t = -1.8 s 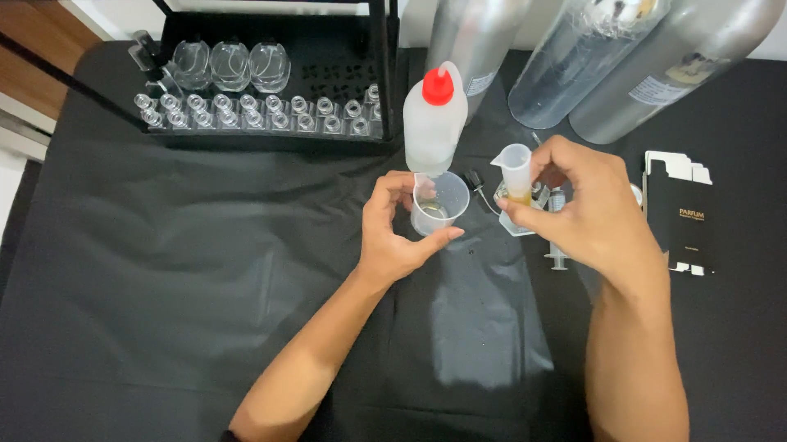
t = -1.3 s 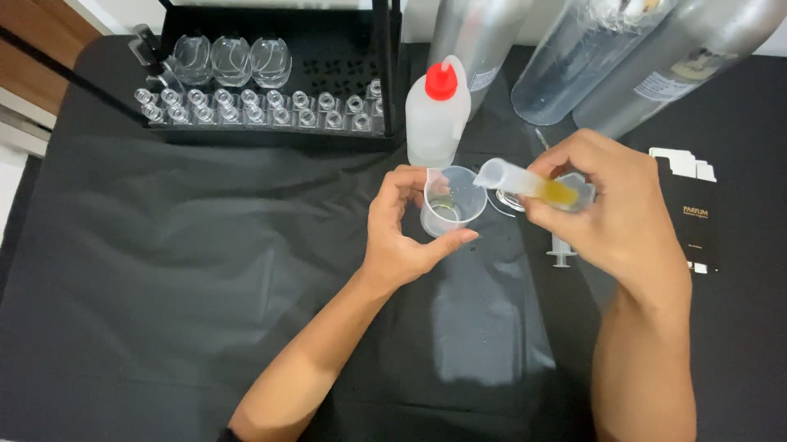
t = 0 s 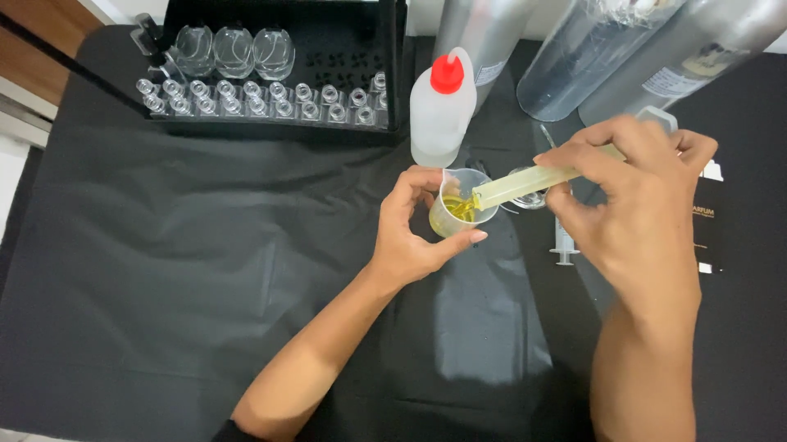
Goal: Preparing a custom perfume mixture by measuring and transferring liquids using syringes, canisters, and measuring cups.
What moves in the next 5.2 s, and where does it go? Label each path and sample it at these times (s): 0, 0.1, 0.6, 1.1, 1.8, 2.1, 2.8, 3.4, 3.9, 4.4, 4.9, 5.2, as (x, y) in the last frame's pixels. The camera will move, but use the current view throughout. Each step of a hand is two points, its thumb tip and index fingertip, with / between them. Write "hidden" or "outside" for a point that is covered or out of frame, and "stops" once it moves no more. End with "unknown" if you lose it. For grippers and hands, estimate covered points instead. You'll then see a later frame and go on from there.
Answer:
clear plastic measuring beaker: (464, 203) (463, 204) (464, 205) (466, 205) (463, 203) (463, 203) (454, 194) (452, 192) (454, 195) (460, 195) (454, 213) (450, 221)
plastic graduated cylinder: (568, 166) (569, 166) (569, 157) (559, 139) (556, 133) (560, 131) (580, 122) (548, 127) stops
left hand: (482, 236)/(448, 184) (483, 236)/(449, 185) (484, 237)/(451, 187) (486, 238)/(454, 188) (480, 232)/(448, 183) (480, 232)/(448, 184) (473, 226)/(438, 173) (473, 221)/(432, 172) (474, 224)/(435, 173) (472, 236)/(452, 169) (407, 220)/(467, 192) (412, 198)/(487, 200)
right hand: (561, 174)/(536, 168) (561, 174)/(537, 166) (555, 146)/(521, 166) (537, 128)/(499, 151) (550, 125)/(509, 140) (560, 130)/(511, 139) (554, 142)/(581, 131) (536, 137)/(549, 121) (528, 138)/(554, 121) (581, 154)/(670, 72) (462, 283)/(485, 160) (430, 284)/(471, 162)

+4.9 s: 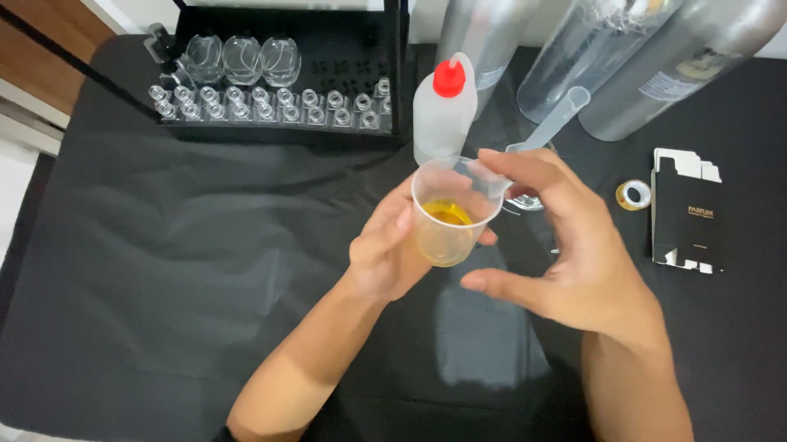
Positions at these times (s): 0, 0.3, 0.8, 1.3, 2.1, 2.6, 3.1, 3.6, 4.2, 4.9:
clear plastic measuring beaker: (455, 210) (451, 219) (488, 193) (471, 193) (518, 161) (420, 160) (385, 145) (404, 157) (436, 170) (424, 165)
squeeze wash bottle with red cap: (444, 115) (444, 115) (444, 115) (444, 115) (444, 115) (444, 115) (446, 120) (464, 121) (546, 124) (556, 118)
left hand: (409, 216)/(467, 190) (414, 198)/(487, 200) (465, 242)/(451, 179) (426, 212)/(462, 151) (451, 213)/(461, 158) (436, 203)/(406, 138) (406, 187)/(372, 121) (421, 201)/(390, 135) (452, 227)/(419, 149) (423, 245)/(403, 134)
right hand: (463, 278)/(484, 159) (432, 281)/(471, 161) (433, 229)/(534, 157) (434, 238)/(533, 163) (467, 209)/(591, 148) (417, 221)/(509, 155) (422, 165)/(475, 101) (429, 151)/(477, 93) (497, 149)/(585, 77) (502, 143)/(600, 72)

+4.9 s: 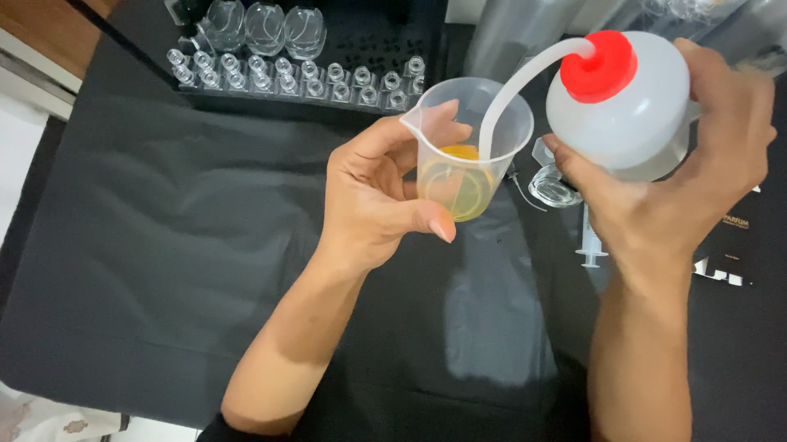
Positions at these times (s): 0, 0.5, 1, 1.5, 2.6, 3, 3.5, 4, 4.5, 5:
clear plastic measuring beaker: (467, 149) (470, 150) (473, 151) (480, 158) stops
squeeze wash bottle with red cap: (619, 106) (620, 108) (627, 109) (636, 109) (641, 108) (635, 109) (633, 110) stops
left hand: (461, 235)/(445, 113) (458, 240)/(443, 113) (463, 240)/(446, 115) (468, 244)/(455, 121) (472, 244)/(461, 122) stops
right hand: (548, 130)/(675, 56) (546, 120)/(668, 62) (553, 116)/(673, 62) (573, 95)/(674, 64) (582, 99)/(680, 64) (581, 101)/(672, 70) (579, 102)/(658, 74) (581, 108)/(660, 75) (581, 107)/(671, 71) (593, 106)/(670, 73)

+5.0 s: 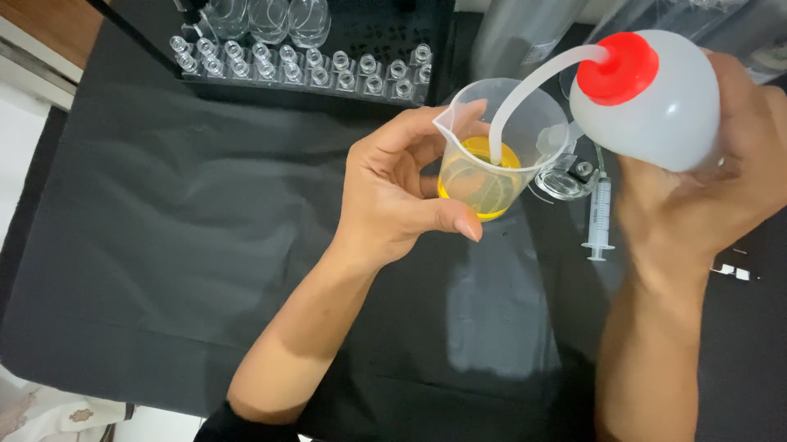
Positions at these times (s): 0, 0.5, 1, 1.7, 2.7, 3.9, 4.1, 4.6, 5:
clear plastic measuring beaker: (496, 149) (496, 150) (495, 151) (484, 144) (454, 134) (506, 191) (525, 203) (568, 227) (544, 241)
squeeze wash bottle with red cap: (646, 102) (647, 106) (637, 103) (592, 121) (480, 168) (468, 159) (460, 158) (458, 165) (458, 165)
left hand: (484, 236)/(470, 114) (484, 238)/(471, 116) (485, 238)/(473, 114) (476, 230)/(459, 108) (438, 226)/(429, 93) (482, 283)/(480, 149) (501, 288)/(495, 160) (562, 280)/(554, 202) (544, 274)/(536, 220)
right hand: (607, 95)/(688, 60) (611, 99)/(678, 64) (585, 103)/(664, 62) (544, 136)/(605, 75) (426, 173)/(471, 135) (408, 190)/(473, 119) (417, 200)/(484, 118) (546, 240)/(579, 212) (570, 245)/(610, 222)

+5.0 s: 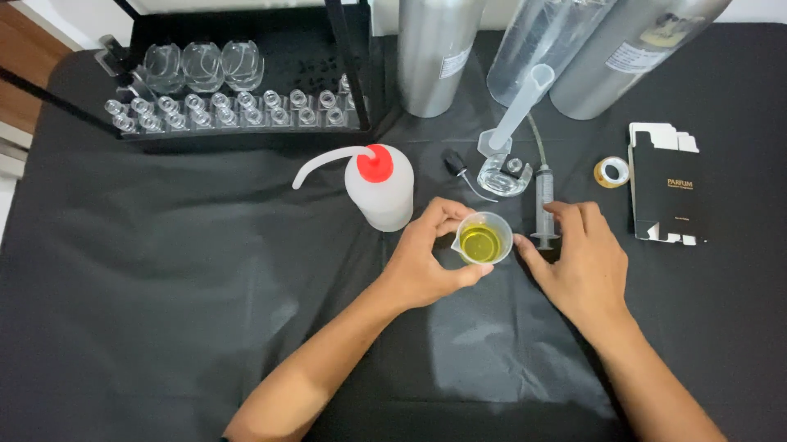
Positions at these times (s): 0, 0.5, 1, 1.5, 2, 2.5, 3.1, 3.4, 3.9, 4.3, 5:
clear plastic measuring beaker: (483, 239) (484, 244) (508, 244) (505, 249) (497, 249) (499, 250) (551, 247) (548, 225) (526, 207) (494, 268) (488, 272)
clear glass perfume bottle: (504, 176) (504, 176) (504, 176) (504, 176) (504, 176) (505, 177) (483, 201) (460, 224) stops
black perfume bottle shoulder collar: (514, 166) (514, 166) (514, 166) (514, 166) (514, 166) (514, 168) (487, 193) (465, 219) (487, 208) (506, 200) (508, 205)
left hand: (488, 271)/(473, 221) (483, 270)/(480, 221) (463, 249)/(479, 215) (458, 230)/(454, 204) (442, 212)/(452, 195) (505, 193)/(506, 144) (490, 207)/(482, 183) (464, 228)/(460, 207) (458, 230)/(452, 210) (454, 228)/(445, 214) (451, 231)/(443, 208)
right hand: (518, 238)/(550, 210) (482, 288)/(493, 222) (493, 261)/(518, 226) (490, 264)/(515, 230) (484, 271)/(505, 230) (480, 273)/(504, 234) (525, 266)/(547, 225) (508, 236)/(569, 198) (489, 217)/(542, 187) (479, 291)/(491, 243) (509, 218)/(503, 194)

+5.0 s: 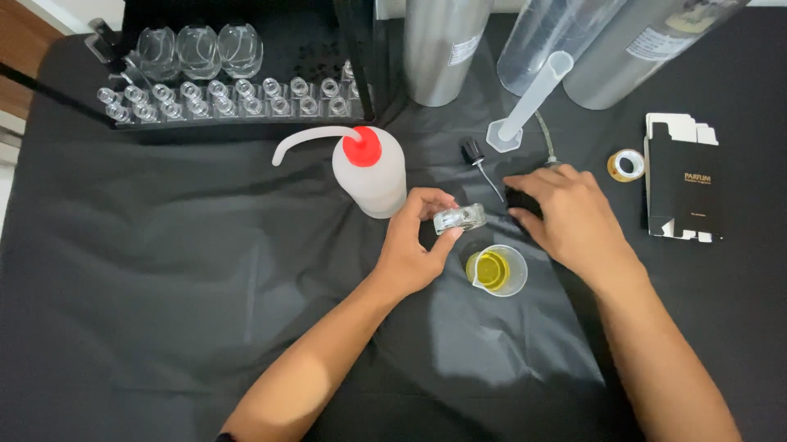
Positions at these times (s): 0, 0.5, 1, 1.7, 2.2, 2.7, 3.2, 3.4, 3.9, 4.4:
black perfume bottle shoulder collar: (516, 200) (496, 194) (473, 215) stops
right hand: (517, 213)/(511, 187) (500, 185)/(493, 175) (479, 203)/(475, 193) (467, 225)/(459, 199) (466, 222)/(452, 209) (470, 228)/(457, 207) (474, 216)/(461, 195) (467, 217)/(459, 198) (471, 220)/(463, 194) (468, 229)/(456, 205)

